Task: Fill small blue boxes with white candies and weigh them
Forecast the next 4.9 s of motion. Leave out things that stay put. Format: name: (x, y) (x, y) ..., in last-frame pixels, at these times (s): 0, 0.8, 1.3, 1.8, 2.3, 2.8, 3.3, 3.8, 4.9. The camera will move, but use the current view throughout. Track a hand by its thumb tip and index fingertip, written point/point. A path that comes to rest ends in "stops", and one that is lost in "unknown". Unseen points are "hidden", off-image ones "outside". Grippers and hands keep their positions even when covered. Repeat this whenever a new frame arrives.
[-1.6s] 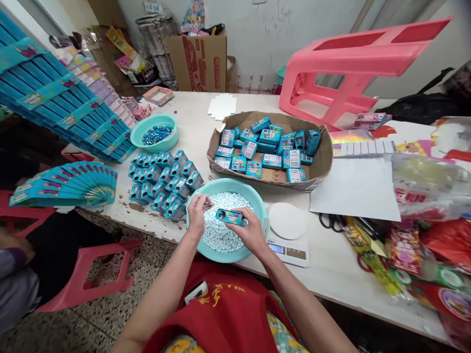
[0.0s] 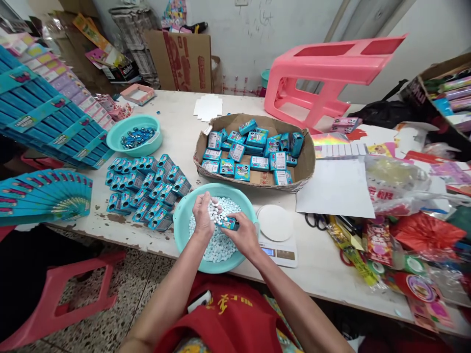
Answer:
small blue candy box: (228, 224) (226, 220) (228, 217) (286, 218) (280, 216) stops
small blue candy box: (227, 168) (227, 168) (227, 168) (228, 166) (247, 181) (248, 224) (233, 221) (228, 223) (225, 220)
left hand: (209, 194)/(209, 200) (213, 189)/(213, 199) (199, 190)/(203, 199) (225, 170)/(230, 157) (245, 183)/(251, 173) (240, 241)/(240, 233) (213, 210)/(214, 217) (214, 197)/(212, 202) (217, 193)/(219, 203)
right hand: (224, 228)/(225, 218) (222, 223)/(225, 213) (225, 221)/(229, 210) (286, 218)/(294, 216) (259, 208)/(279, 186) (242, 223)/(253, 218) (229, 225)/(235, 218) (221, 229)/(225, 219) (220, 225)/(223, 215)

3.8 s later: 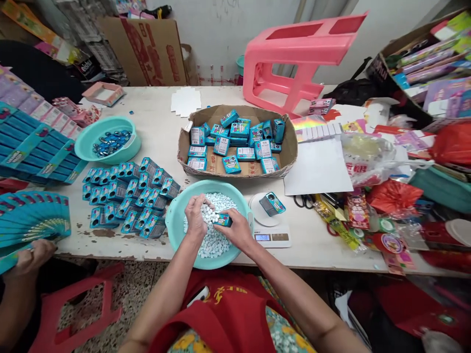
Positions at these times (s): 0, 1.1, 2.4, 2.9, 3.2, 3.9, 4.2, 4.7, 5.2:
small blue candy box: (222, 220) (220, 216) (222, 219) (217, 225) (216, 221) (210, 221) (209, 223) (207, 219) (263, 245)
left hand: (204, 196)/(203, 202) (207, 193)/(210, 202) (207, 205)/(204, 207) (200, 197)/(200, 199) (199, 196)/(200, 198) (198, 199)/(193, 198) (193, 201)/(191, 200) (191, 196)/(194, 200) (217, 208)/(215, 210)
right hand: (216, 227)/(219, 216) (214, 223)/(216, 212) (221, 224)/(220, 216) (213, 229)/(214, 218) (212, 228)/(213, 217) (208, 228)/(208, 217) (206, 228)/(207, 217) (205, 226)/(207, 215) (253, 255)/(257, 236)

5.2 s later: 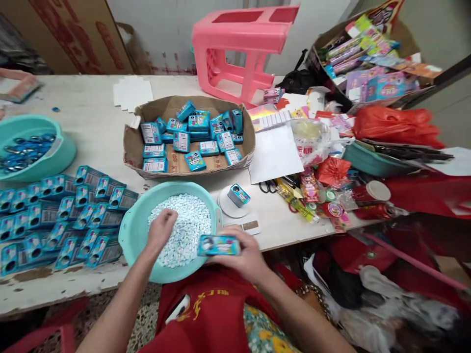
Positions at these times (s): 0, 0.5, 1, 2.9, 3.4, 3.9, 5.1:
small blue candy box: (238, 195) (238, 195) (237, 193) hidden (35, 281) stops
small blue candy box: (219, 245) (281, 211) (280, 217) (279, 211) (240, 197) (240, 197) (175, 222)
left hand: (176, 212)/(176, 214) (190, 227)/(190, 231) (174, 217)/(175, 215) unknown
right hand: (212, 257)/(216, 235) (281, 212)/(292, 208) (234, 198)/(240, 191) (276, 209)/(286, 208) (238, 205)/(248, 189) (269, 209)/(268, 205) (167, 241)/(168, 223)

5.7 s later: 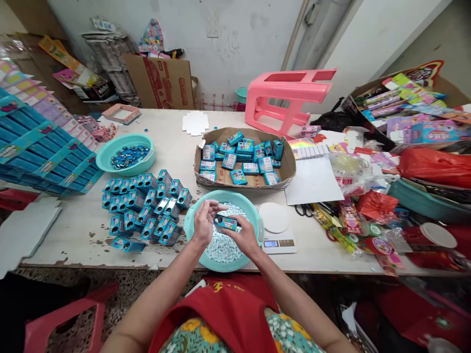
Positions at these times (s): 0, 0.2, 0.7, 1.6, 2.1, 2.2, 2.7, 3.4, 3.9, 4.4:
small blue candy box: (226, 223) (229, 221) (283, 211) (280, 213) (280, 213) (280, 213) (280, 213) (249, 222) (179, 219) (107, 216)
small blue candy box: (238, 177) (238, 177) (238, 177) (238, 177) (238, 177) (238, 177) (238, 177) (238, 177) (238, 177) (242, 191)
left hand: (209, 201)/(217, 204) (208, 196)/(213, 198) (229, 210)/(227, 213) (208, 293)/(210, 289) (206, 292)/(201, 293) (198, 296)/(194, 300) (214, 254)/(218, 252) (242, 223)/(249, 209) unknown
right hand: (222, 228)/(226, 218) (230, 225)/(234, 216) (284, 211)/(292, 207) (224, 287)/(222, 289) (215, 290)/(218, 290) (215, 290)/(217, 291) (242, 268)/(241, 266) (249, 225)/(250, 212) (237, 171)/(244, 168) unknown

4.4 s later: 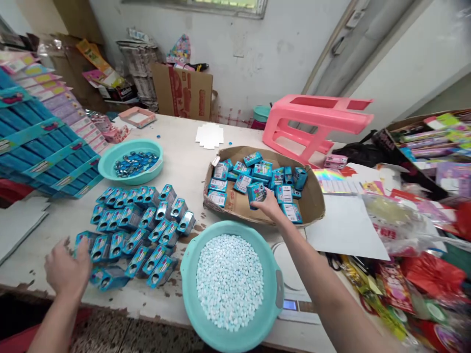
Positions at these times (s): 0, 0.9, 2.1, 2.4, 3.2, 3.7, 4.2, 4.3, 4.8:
small blue candy box: (255, 223) (267, 275) (241, 283) (242, 280) (261, 281) (271, 266) (250, 282) (246, 285) (247, 281)
left hand: (93, 240)/(79, 237) (234, 305)/(234, 296) (236, 252)/(238, 263) (237, 249)/(239, 260) (234, 240)/(235, 243) (257, 303)/(255, 296) (243, 261)/(241, 263) (241, 256)/(241, 259) (241, 245)/(238, 250)

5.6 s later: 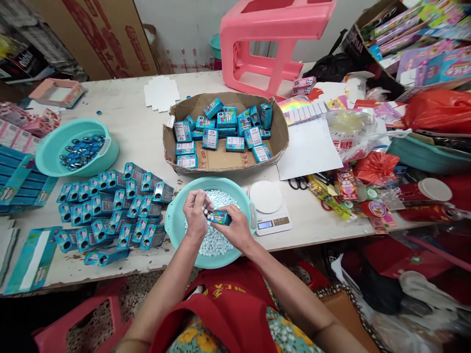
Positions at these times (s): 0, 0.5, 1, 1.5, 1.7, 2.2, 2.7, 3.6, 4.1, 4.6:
small blue candy box: (219, 218) (226, 214) (278, 187) (279, 186) (277, 186) (271, 191) stops
small blue candy box: (187, 161) (187, 161) (190, 160) (181, 158) (190, 149) (245, 210) (252, 217) (221, 218) (222, 220) (225, 221)
left hand: (202, 192)/(205, 199) (215, 195)/(215, 204) (201, 154)/(193, 151) (190, 147)/(186, 150) (191, 146)/(189, 141) (214, 220)/(205, 211) (227, 229)/(225, 226) (203, 191)/(202, 201) (202, 190)/(206, 198) (210, 192)/(214, 198)
right hand: (215, 224)/(216, 212) (221, 220)/(223, 209) (274, 190)/(280, 186) (302, 196)/(308, 190) (288, 192)/(285, 188) (246, 209)/(245, 203) (253, 211)/(253, 206) (216, 225)/(217, 214) (220, 225)/(220, 214) (224, 226)/(224, 215)

